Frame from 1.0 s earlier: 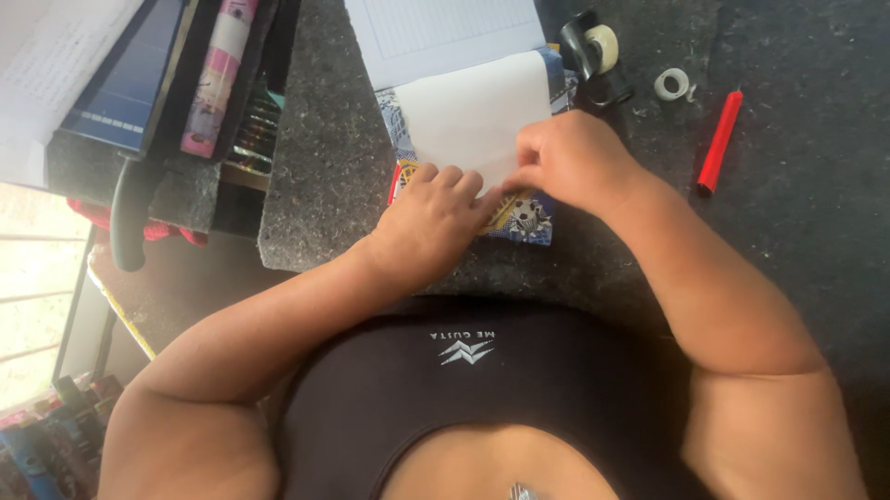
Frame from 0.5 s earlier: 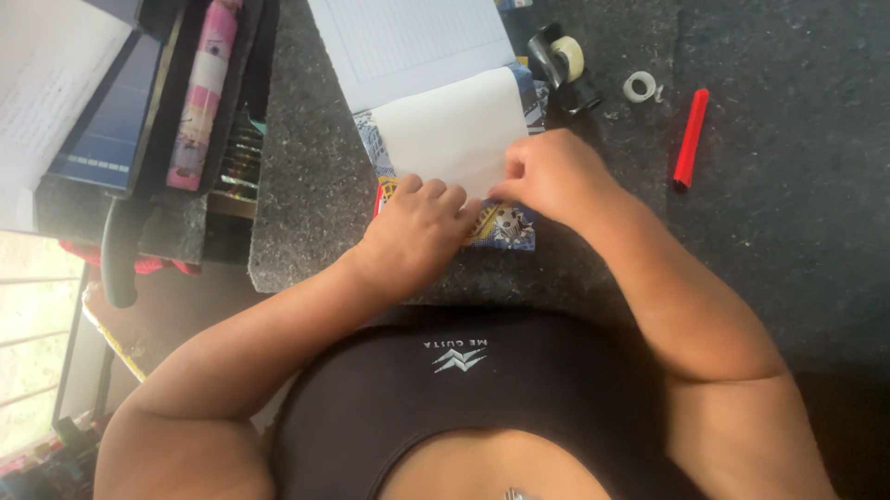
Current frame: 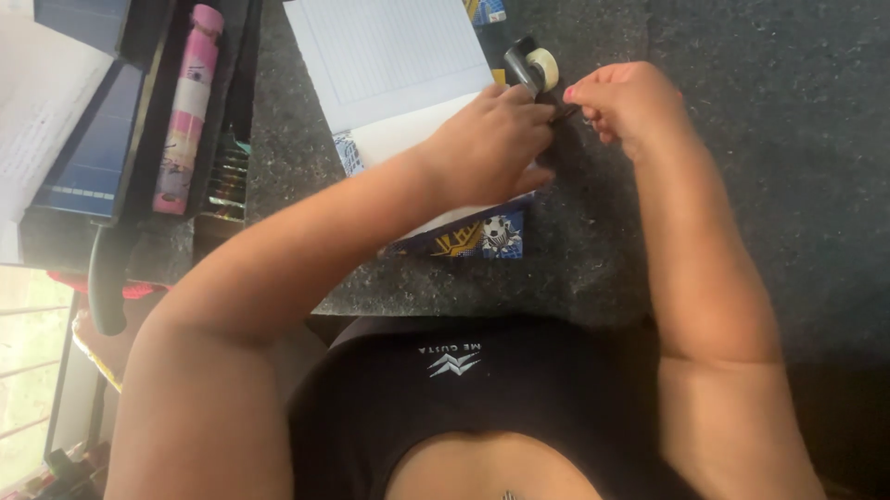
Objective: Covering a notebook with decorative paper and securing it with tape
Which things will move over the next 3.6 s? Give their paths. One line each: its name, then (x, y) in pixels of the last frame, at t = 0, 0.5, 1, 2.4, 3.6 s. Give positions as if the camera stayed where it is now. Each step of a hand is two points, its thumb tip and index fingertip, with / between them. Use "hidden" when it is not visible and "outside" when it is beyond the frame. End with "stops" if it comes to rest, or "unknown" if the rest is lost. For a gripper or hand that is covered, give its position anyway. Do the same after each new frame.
small piece of clear tape: (565, 101) (575, 110) (587, 119) (375, 181) hidden
left hand: (548, 184)/(531, 155) (560, 177)/(535, 142) (551, 141)/(530, 134) (367, 161)/(370, 167) (377, 195)/(354, 147)
right hand: (567, 94)/(575, 103) (585, 113)/(588, 128) (600, 119)/(605, 120) (388, 181)/(374, 181) (551, 156)/(539, 131)

